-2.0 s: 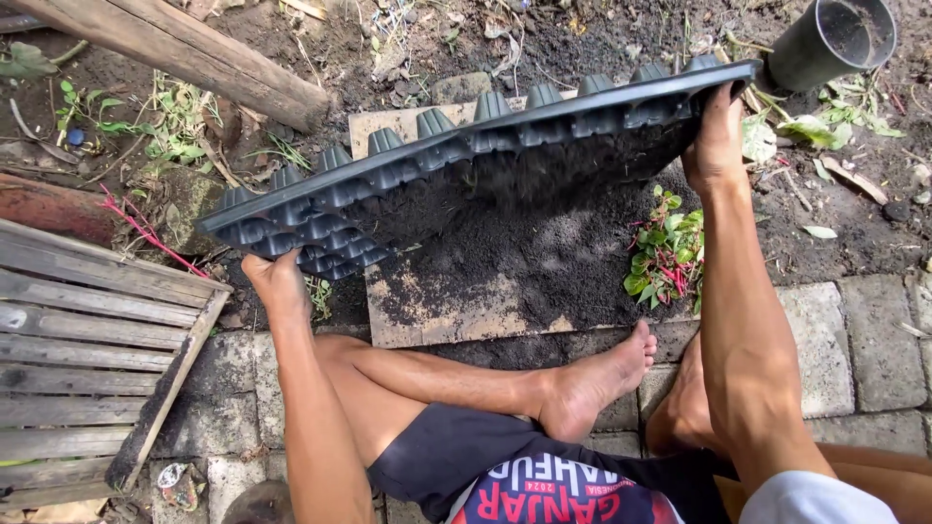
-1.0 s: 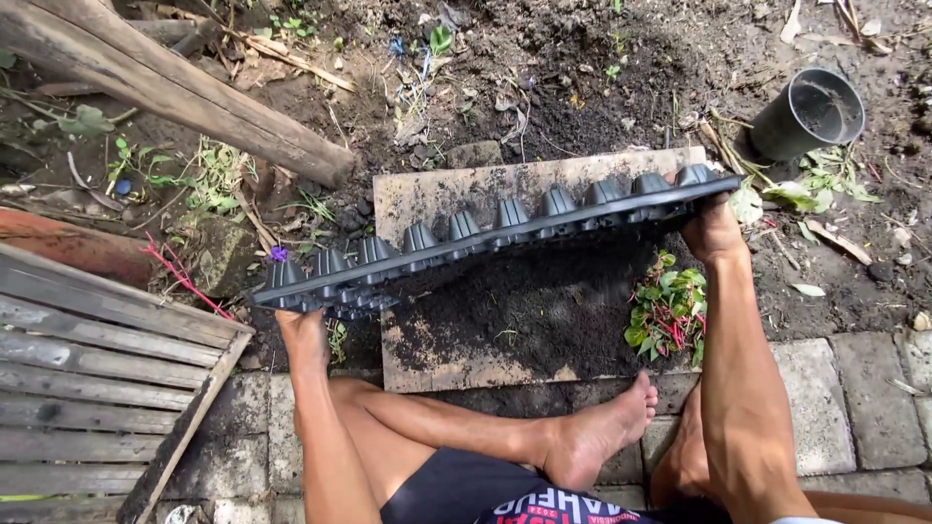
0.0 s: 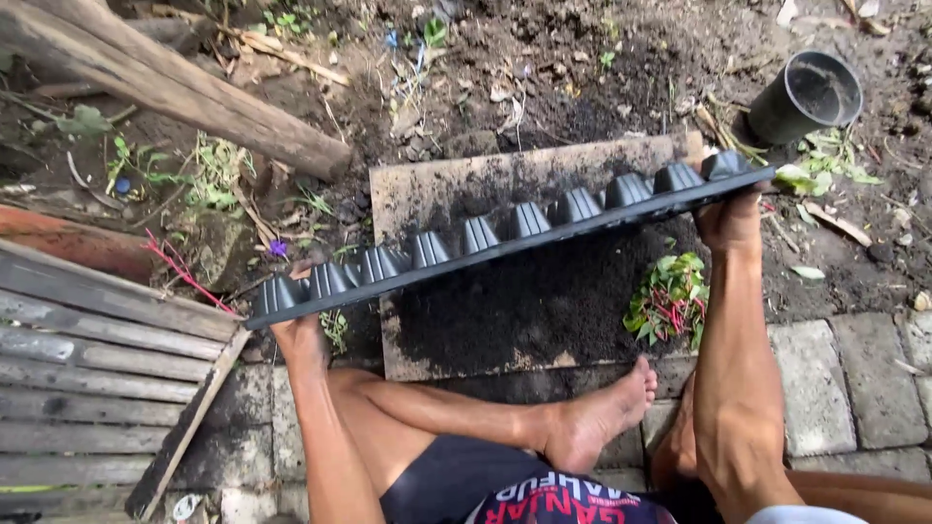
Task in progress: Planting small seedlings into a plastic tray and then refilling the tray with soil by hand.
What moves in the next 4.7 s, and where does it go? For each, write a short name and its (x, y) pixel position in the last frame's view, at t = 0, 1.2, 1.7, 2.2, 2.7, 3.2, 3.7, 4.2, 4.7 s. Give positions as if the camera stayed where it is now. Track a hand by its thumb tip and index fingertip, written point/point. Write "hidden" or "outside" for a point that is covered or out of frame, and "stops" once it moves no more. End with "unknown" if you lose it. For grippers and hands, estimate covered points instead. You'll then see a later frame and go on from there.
black plastic seedling tray: (510, 239) (533, 258) (464, 145) (466, 174) (472, 174) (474, 188) (473, 198) stops
left hand: (317, 283)/(314, 277) (309, 267)/(305, 258) (309, 197)/(303, 187) (330, 201)/(307, 179) (460, 211)/(448, 187) (461, 223)/(449, 204) (460, 233)/(449, 212) stops
right hand: (766, 189)/(719, 178) (864, 220)/(756, 180) (650, 46)/(645, 69) (564, 144)/(594, 111) (519, 202)/(533, 157) (520, 211)/(529, 182) (521, 223)/(531, 197) (524, 228)/(535, 202) (524, 231)/(535, 205)

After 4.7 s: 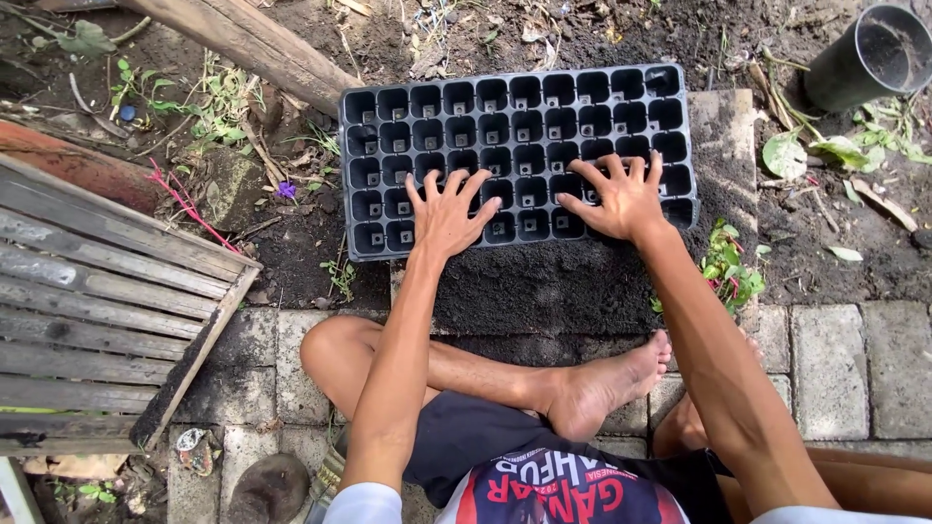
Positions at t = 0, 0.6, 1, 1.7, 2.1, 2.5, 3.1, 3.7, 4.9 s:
dark potting soil: (539, 288) (539, 288) (539, 288) (525, 280) (528, 264) (539, 253) (519, 253) (552, 256) (535, 167)
left hand: (493, 198)/(486, 175) (484, 205)/(471, 174) (490, 269)/(456, 239) (465, 271)/(436, 258) (532, 263)/(517, 248) (504, 242)/(529, 232) (429, 236)/(417, 218) (489, 266)/(465, 256) (473, 158)/(483, 134)
right hand: (563, 196)/(577, 168) (574, 201)/(580, 165) (597, 219)/(622, 189) (507, 258)/(524, 228) (528, 261)/(524, 233) (537, 241)/(523, 221) (621, 198)/(631, 179) (651, 249)/(671, 230) (604, 133)/(573, 117)

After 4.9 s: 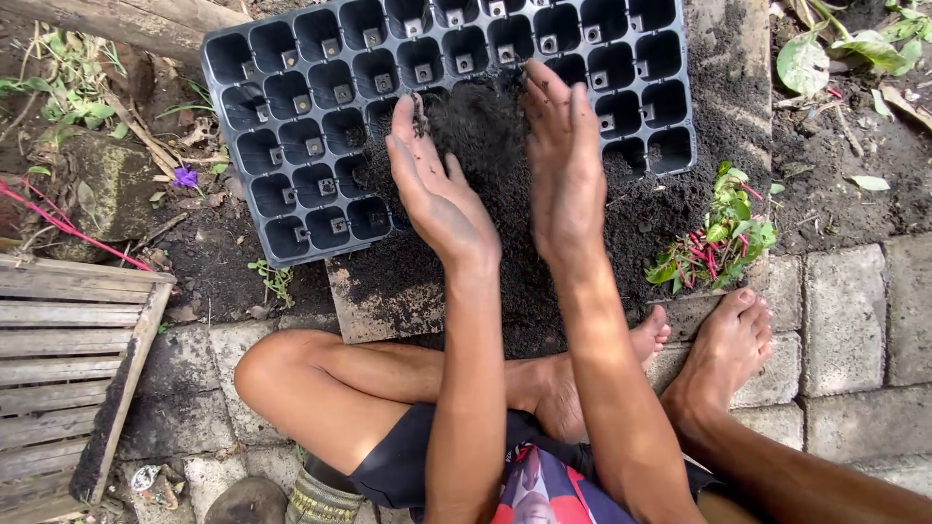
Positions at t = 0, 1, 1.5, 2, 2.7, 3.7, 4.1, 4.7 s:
dark potting soil: (488, 160) (508, 222) (506, 230) (542, 243) (554, 249) (474, 141) (476, 142) (466, 145)
left hand: (395, 155)/(410, 101) (512, 274)/(464, 237) (479, 259)/(426, 242) (513, 267)/(517, 237) (501, 244)/(513, 214) (453, 99)/(423, 79) (457, 107)/(426, 80) (506, 201)/(454, 132)
right hand: (586, 109)/(538, 67) (510, 255)/(577, 216) (530, 244)/(574, 206) (575, 250)/(576, 210) (610, 236)/(584, 203) (504, 126)/(516, 96) (507, 130)/(523, 111) (530, 173)/(542, 128)

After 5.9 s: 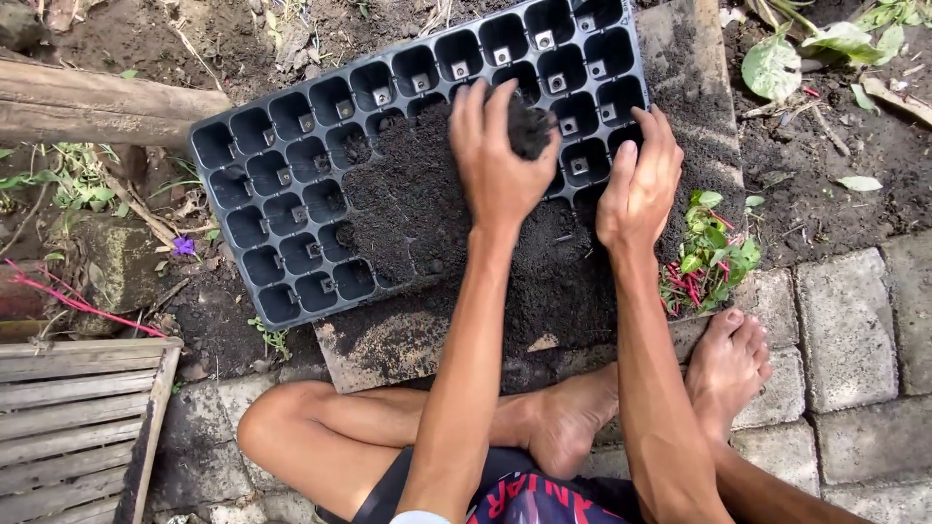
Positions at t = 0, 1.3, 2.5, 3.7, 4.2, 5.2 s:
dark potting soil: (488, 189) (451, 206) (481, 259) (520, 279) (504, 304) (339, 227)
left hand: (555, 128)/(516, 84) (451, 187)/(421, 153) (439, 298)/(397, 285) (510, 304)/(515, 277) (458, 303)/(473, 284) (317, 215)/(286, 211)
right hand: (632, 147)/(637, 113) (606, 159)/(607, 137) (511, 273)/(557, 245) (540, 281)/(539, 254) (554, 279)/(530, 262) (313, 215)/(294, 182)

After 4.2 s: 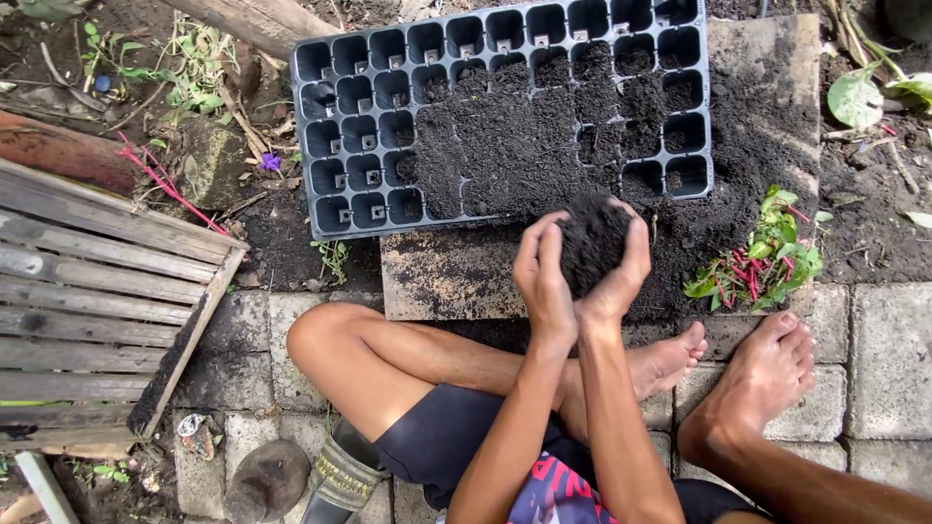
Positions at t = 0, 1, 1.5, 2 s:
dark potting soil: (588, 240) (451, 144) (472, 129) (475, 140)
left hand: (553, 222)/(567, 212) (432, 133)/(407, 122) (396, 80)/(391, 68) (421, 27)/(420, 18)
right hand: (638, 229)/(615, 211) (437, 124)/(427, 92) (487, 129)/(497, 92) (494, 128)/(504, 92)

